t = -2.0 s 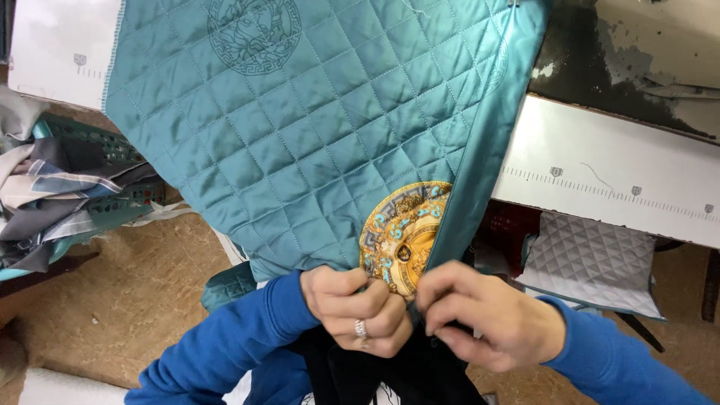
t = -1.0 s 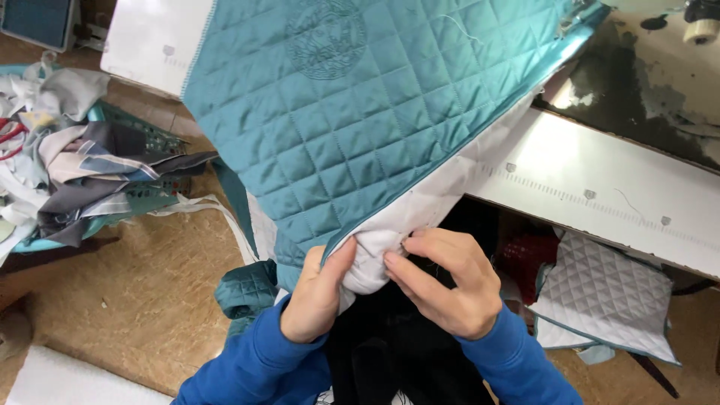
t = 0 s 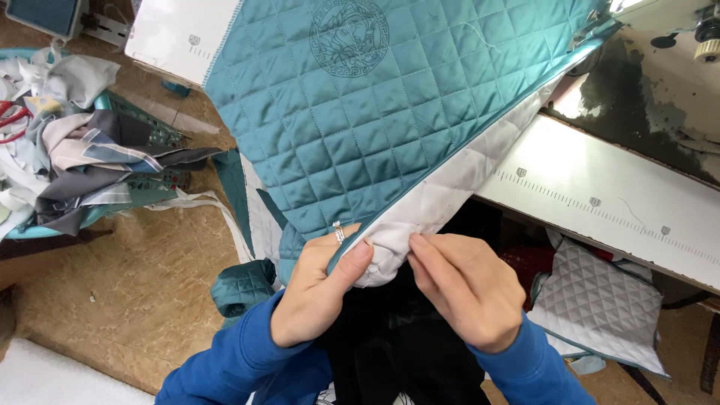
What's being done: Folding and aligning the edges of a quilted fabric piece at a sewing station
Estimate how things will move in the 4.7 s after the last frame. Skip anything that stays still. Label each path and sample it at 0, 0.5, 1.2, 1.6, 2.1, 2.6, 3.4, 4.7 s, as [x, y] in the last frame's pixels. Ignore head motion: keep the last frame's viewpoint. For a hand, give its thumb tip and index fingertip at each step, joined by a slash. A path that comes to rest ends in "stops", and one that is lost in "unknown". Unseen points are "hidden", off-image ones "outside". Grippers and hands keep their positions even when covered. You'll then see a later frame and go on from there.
teal quilted fabric with medallion prints: [369, 135] [362, 133] [366, 125] [359, 125] [354, 137] [348, 138] [359, 132] [340, 151]
left hand: [364, 246]/[364, 273] [370, 253]/[351, 284] [326, 209]/[318, 236] [336, 256]/[278, 255] [349, 285]/[345, 292] [354, 298]/[351, 297] [309, 267]/[310, 260] [328, 261]/[305, 306]
right hand: [419, 258]/[418, 241] [419, 288]/[419, 279] [354, 290]/[351, 294] [408, 286]/[414, 281] [381, 251]/[371, 236] [385, 298]/[377, 272] [358, 296]/[358, 293] [344, 317]/[338, 295]

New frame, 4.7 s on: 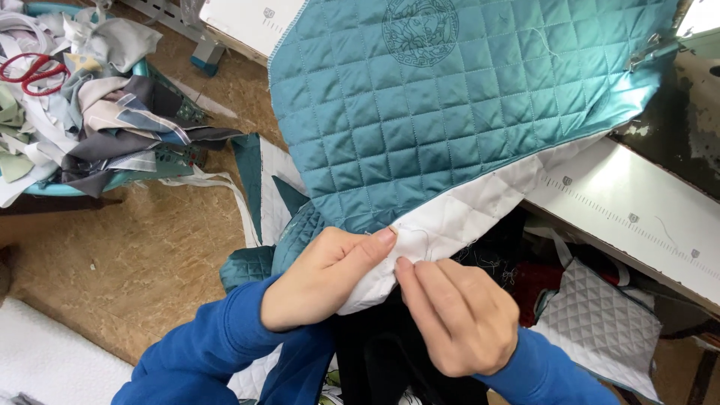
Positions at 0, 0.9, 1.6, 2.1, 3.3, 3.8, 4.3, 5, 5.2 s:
teal quilted fabric with medallion prints: [422, 129] [437, 126] [420, 127] [416, 132] [408, 150] [412, 149] [428, 151] [455, 134] [450, 134]
left hand: [389, 237]/[361, 279] [393, 201]/[378, 241] [361, 277]/[326, 255] [299, 275]/[320, 265] [323, 325]/[311, 327] [335, 327]/[328, 293] [508, 287]/[491, 255] [478, 309]/[470, 314] [468, 306]/[456, 313]
right hand: [412, 289]/[405, 268] [336, 307]/[335, 321] [490, 296]/[481, 297] [459, 317]/[466, 308] [343, 328]/[334, 338] [384, 304]/[389, 292] [524, 268]/[513, 257] [514, 288]/[491, 300] [507, 292]/[515, 325]

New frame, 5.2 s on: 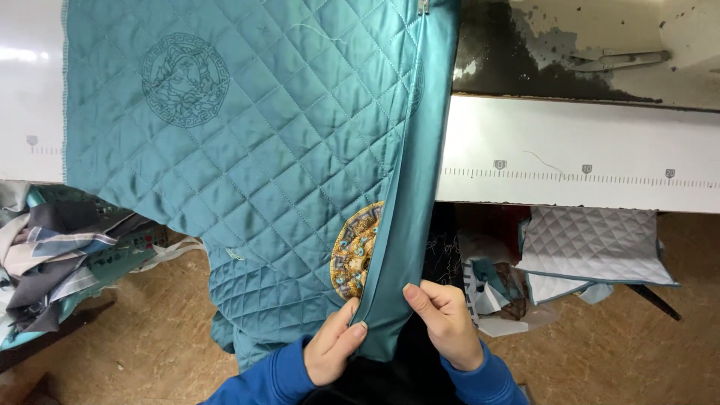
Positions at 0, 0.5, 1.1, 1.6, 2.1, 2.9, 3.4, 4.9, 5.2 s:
teal quilted fabric with medallion prints: [287, 158] [289, 166] [283, 169] [279, 166] [271, 164] [272, 158] [271, 161] [260, 113] [258, 109]
left hand: [365, 325]/[364, 331] [375, 313]/[367, 290] [387, 334]/[383, 298] [393, 316]/[391, 321] [391, 323]/[360, 339] [411, 334]/[407, 321] [385, 320]/[397, 321] [377, 271]/[380, 273] [388, 287]/[380, 296]
right hand: [410, 287]/[429, 316] [418, 288]/[438, 319] [419, 289]/[415, 318] [417, 282]/[435, 312] [411, 128]/[403, 57] [425, 304]/[396, 277] [415, 324]/[388, 272] [403, 306]/[382, 254] [404, 291]/[384, 271]

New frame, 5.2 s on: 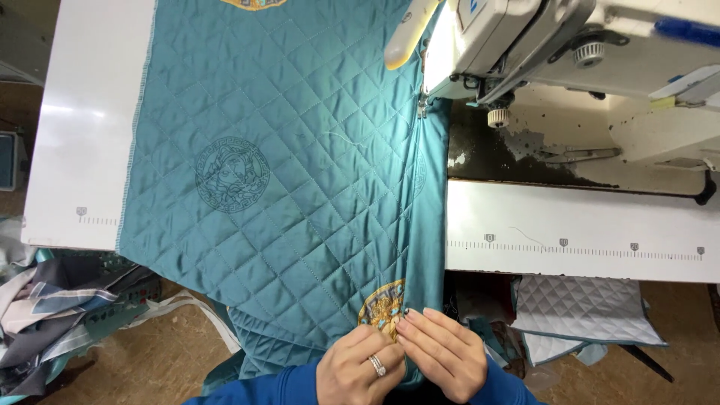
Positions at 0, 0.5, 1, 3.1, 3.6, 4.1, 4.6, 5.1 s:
teal quilted fabric with medallion prints: [295, 197] [316, 171] [314, 171] [306, 166] [302, 211] [310, 227] [305, 254] [302, 250]
left hand: [406, 355]/[397, 363] [426, 83]/[451, 17] [425, 98]/[447, 10] [318, 179]/[316, 159] [256, 198]/[237, 146] [323, 268]/[316, 271] [407, 369]/[393, 349] [362, 353]/[371, 344]
right hand: [418, 358]/[399, 339] [440, 351]/[414, 329] [431, 355]/[415, 341] [464, 336]/[458, 326] [365, 370]/[366, 335] [407, 401]/outside outside/[408, 401] [402, 353]/[403, 345]

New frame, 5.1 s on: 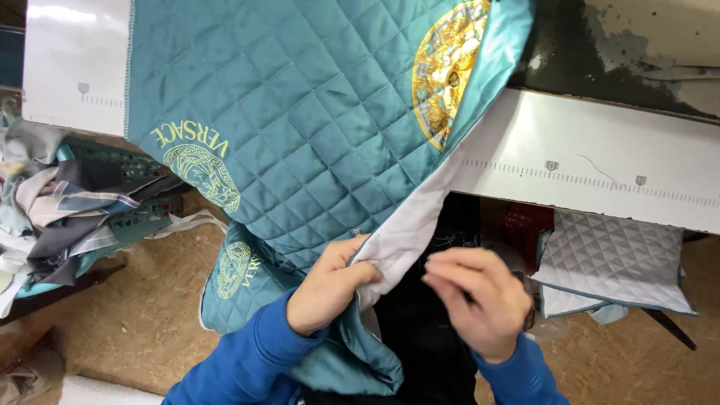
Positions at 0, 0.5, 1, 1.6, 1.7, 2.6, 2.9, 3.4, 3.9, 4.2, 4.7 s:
teal quilted fabric with medallion prints: [321, 158] [314, 161] [315, 165] [312, 166] [303, 162] [321, 172] [319, 182] [320, 181] [324, 178] [323, 202] [306, 194]
left hand: [378, 276]/[389, 268] [377, 280]/[383, 275] [379, 285]/[383, 279] [384, 276]/[375, 293] [390, 291]/[389, 291] [396, 296]/[410, 263] [400, 302]/[413, 266] [431, 336]/[449, 318] [395, 359]/[418, 364] [380, 386]/[393, 336] [372, 278]/[363, 305]
right hand: [425, 277]/[427, 269] [421, 264]/[422, 245] [423, 258]/[423, 244] [401, 317]/[403, 324] [421, 308]/[421, 310] [437, 289]/[422, 275] [417, 296]/[406, 269] [437, 322]/[432, 322] [447, 285]/[455, 258] [375, 395]/[393, 372] [398, 313]/[391, 305]

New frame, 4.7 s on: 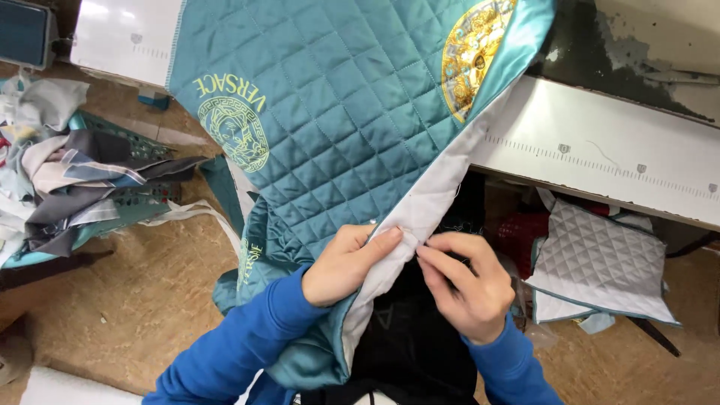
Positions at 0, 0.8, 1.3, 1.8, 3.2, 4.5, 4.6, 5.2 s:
teal quilted fabric with medallion prints: [343, 146] [344, 149] [341, 147] [340, 143] [323, 144] [309, 162] [308, 162] [299, 167]
left hand: [397, 234]/[386, 261] [401, 236]/[367, 263] [399, 230]/[373, 257] [333, 272]/[342, 251] [311, 295]/[317, 292] [307, 279]/[289, 315] [306, 278]/[293, 315] [294, 289]/[271, 328]
right hand: [425, 259]/[419, 250] [419, 274]/[417, 271] [397, 326]/[394, 327] [423, 264]/[437, 259] [364, 311]/[355, 313] [337, 301]/[331, 297] [336, 301]/[327, 297] [319, 320]/[327, 294]

